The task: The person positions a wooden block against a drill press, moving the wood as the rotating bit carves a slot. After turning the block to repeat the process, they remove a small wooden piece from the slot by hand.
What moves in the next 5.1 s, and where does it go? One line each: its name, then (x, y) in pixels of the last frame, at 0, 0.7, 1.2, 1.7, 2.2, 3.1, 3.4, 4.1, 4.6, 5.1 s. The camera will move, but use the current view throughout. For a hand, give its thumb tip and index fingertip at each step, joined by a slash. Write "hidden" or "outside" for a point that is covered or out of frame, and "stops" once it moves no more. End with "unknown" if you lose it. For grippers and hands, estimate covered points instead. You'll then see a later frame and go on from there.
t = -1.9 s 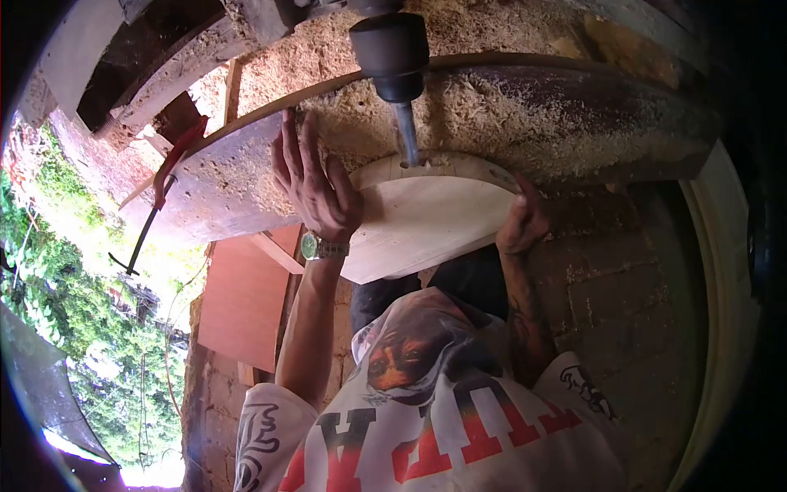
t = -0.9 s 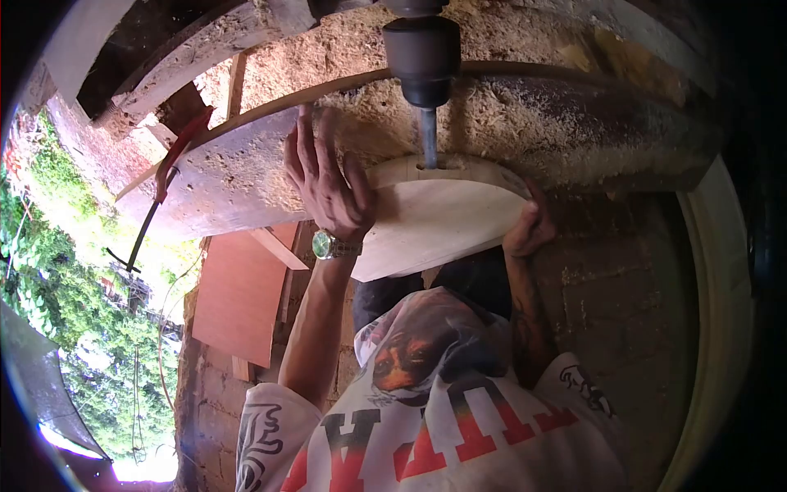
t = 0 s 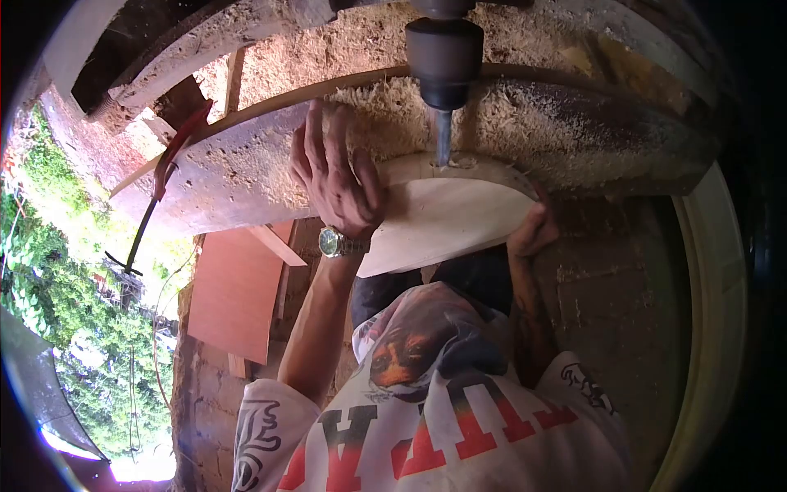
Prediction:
left hand: (358, 148)/(340, 106) (385, 151)/(338, 88) (378, 153)/(331, 94) (384, 150)/(329, 89) (365, 136)/(327, 85) (396, 151)/(330, 84) (386, 150)/(330, 81) (396, 153)/(333, 86) (385, 149)/(333, 88) (379, 146)/(334, 86)

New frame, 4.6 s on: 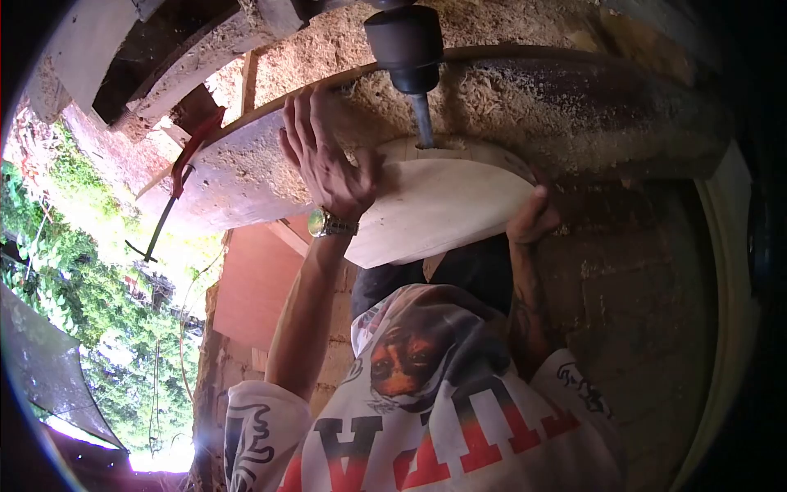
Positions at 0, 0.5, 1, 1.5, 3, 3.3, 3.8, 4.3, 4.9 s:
left hand: (369, 140)/(316, 88) (364, 138)/(317, 86) (363, 134)/(317, 84) (351, 126)/(317, 85) (333, 117)/(314, 83) (359, 133)/(319, 80) (364, 130)/(322, 88) (346, 118)/(311, 86) (374, 132)/(326, 83)
right hand: (540, 187)/(531, 165) (540, 185)/(532, 165) (540, 182)/(532, 160) (535, 164)/(529, 148) (531, 142)/(519, 124) (532, 164)/(519, 156) (542, 184)/(528, 170) (544, 161)/(529, 161) (535, 188)/(530, 176)

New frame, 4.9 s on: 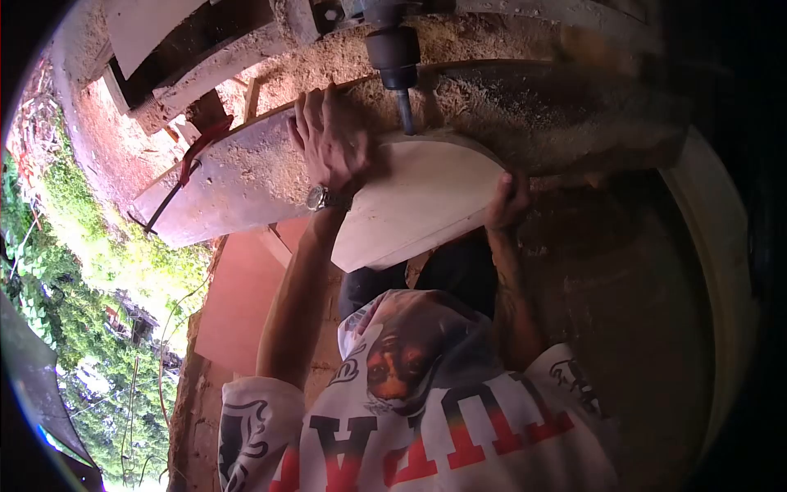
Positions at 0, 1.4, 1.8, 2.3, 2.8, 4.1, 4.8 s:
pale half-round wooden board: (412, 197) (416, 186) (418, 176) (414, 186) (406, 169) (411, 178) (413, 177)
left hand: (366, 127)/(331, 85) (350, 119)/(335, 87) (344, 106)/(325, 88) (352, 121)/(330, 89) (339, 107)/(327, 92) stops
right hand: (502, 172)/(499, 168) (511, 153)/(503, 153) (518, 136)/(508, 139) (509, 153)/(502, 158) (505, 127)/(497, 131) (508, 148)/(501, 149) (510, 143)/(501, 143)

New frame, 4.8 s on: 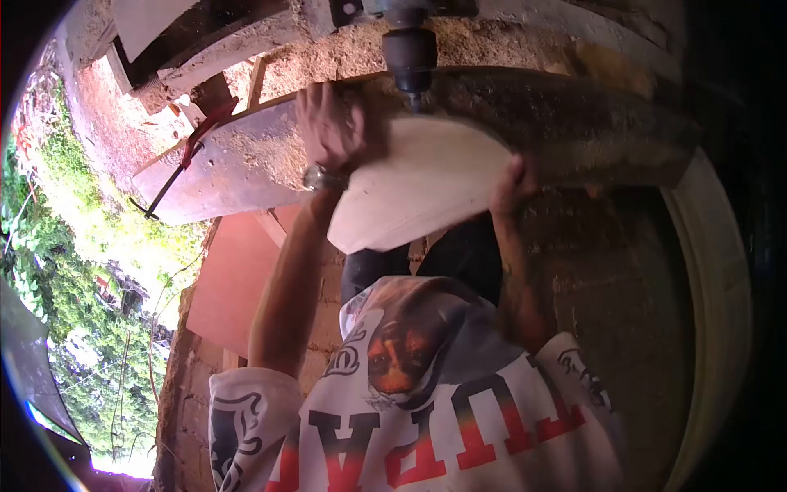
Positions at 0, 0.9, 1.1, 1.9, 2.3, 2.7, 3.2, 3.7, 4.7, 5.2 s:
left hand: (354, 104)/(334, 88) (357, 97)/(338, 87) (352, 94)/(339, 86) (340, 103)/(333, 87) (336, 107)/(329, 86) (330, 101)/(330, 91) (365, 105)/(354, 86) (337, 90)/(342, 86) (318, 105)/(310, 93) (359, 96)/(347, 85)
right hand: (515, 153)/(506, 151) (526, 147)/(515, 147) (524, 138)/(514, 138) (513, 135)/(507, 136) (501, 135)/(499, 134) (502, 123)/(500, 123) (521, 159)/(512, 153) (524, 126)/(515, 132) (501, 124)/(500, 122) (519, 160)/(512, 153)

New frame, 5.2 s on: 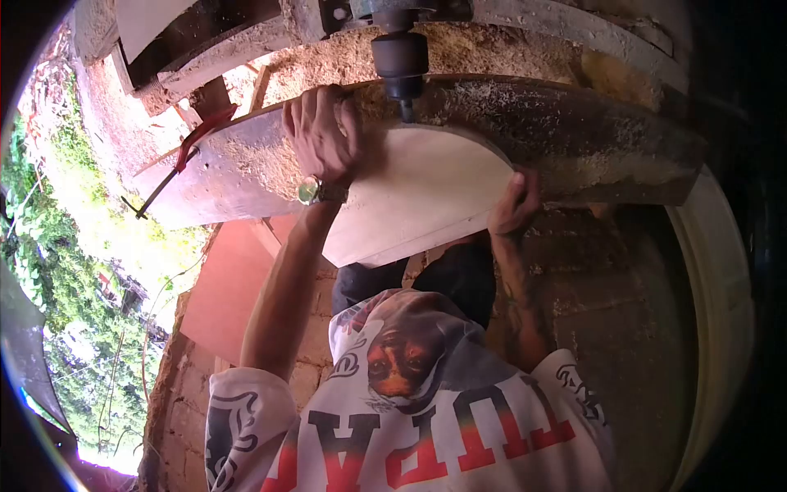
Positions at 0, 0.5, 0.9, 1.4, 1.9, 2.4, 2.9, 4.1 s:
pale half-round wooden board: (413, 191) (404, 181) (392, 196) (391, 185) (390, 198) (388, 200) (395, 188) (411, 208)
left hand: (348, 103)/(337, 92) (318, 98)/(324, 94) (312, 119)/(303, 96) (314, 103)/(306, 100) (318, 110)/(315, 97) (322, 115)/(315, 95) (318, 106)/(318, 97) (345, 129)/(314, 94)
right hand: (517, 173)/(510, 165) (512, 142)/(504, 148) (499, 159)/(491, 163) (499, 157)/(494, 153) (491, 176)/(487, 171) (487, 185)/(485, 181) (492, 170)/(492, 163) (513, 174)/(505, 172)

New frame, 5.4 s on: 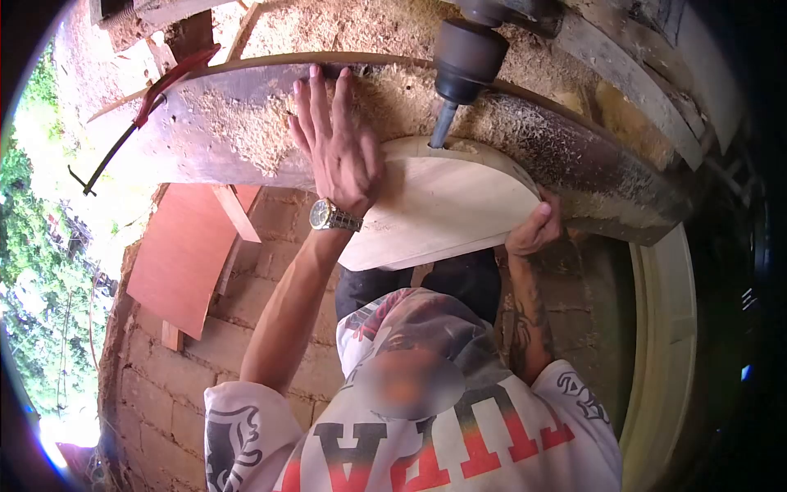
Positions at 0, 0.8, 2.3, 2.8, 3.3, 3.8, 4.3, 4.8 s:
pale half-round wooden board: (437, 205) (436, 199) (438, 202) (441, 188) (436, 187) (430, 201) (400, 201) (384, 227)
left hand: (367, 127)/(344, 70) (363, 122)/(352, 59) (366, 103)/(369, 58) (369, 96)/(360, 58) (360, 87)/(350, 50) (366, 87)/(365, 53) (328, 85)/(315, 52) (327, 130)/(309, 98)
right hand: (547, 203)/(534, 182) (552, 201)/(539, 182) (548, 197)/(535, 179) (561, 180)/(543, 164) (563, 174)/(546, 161) (551, 193)/(535, 184) (537, 178)/(524, 175) (500, 217)/(490, 213)

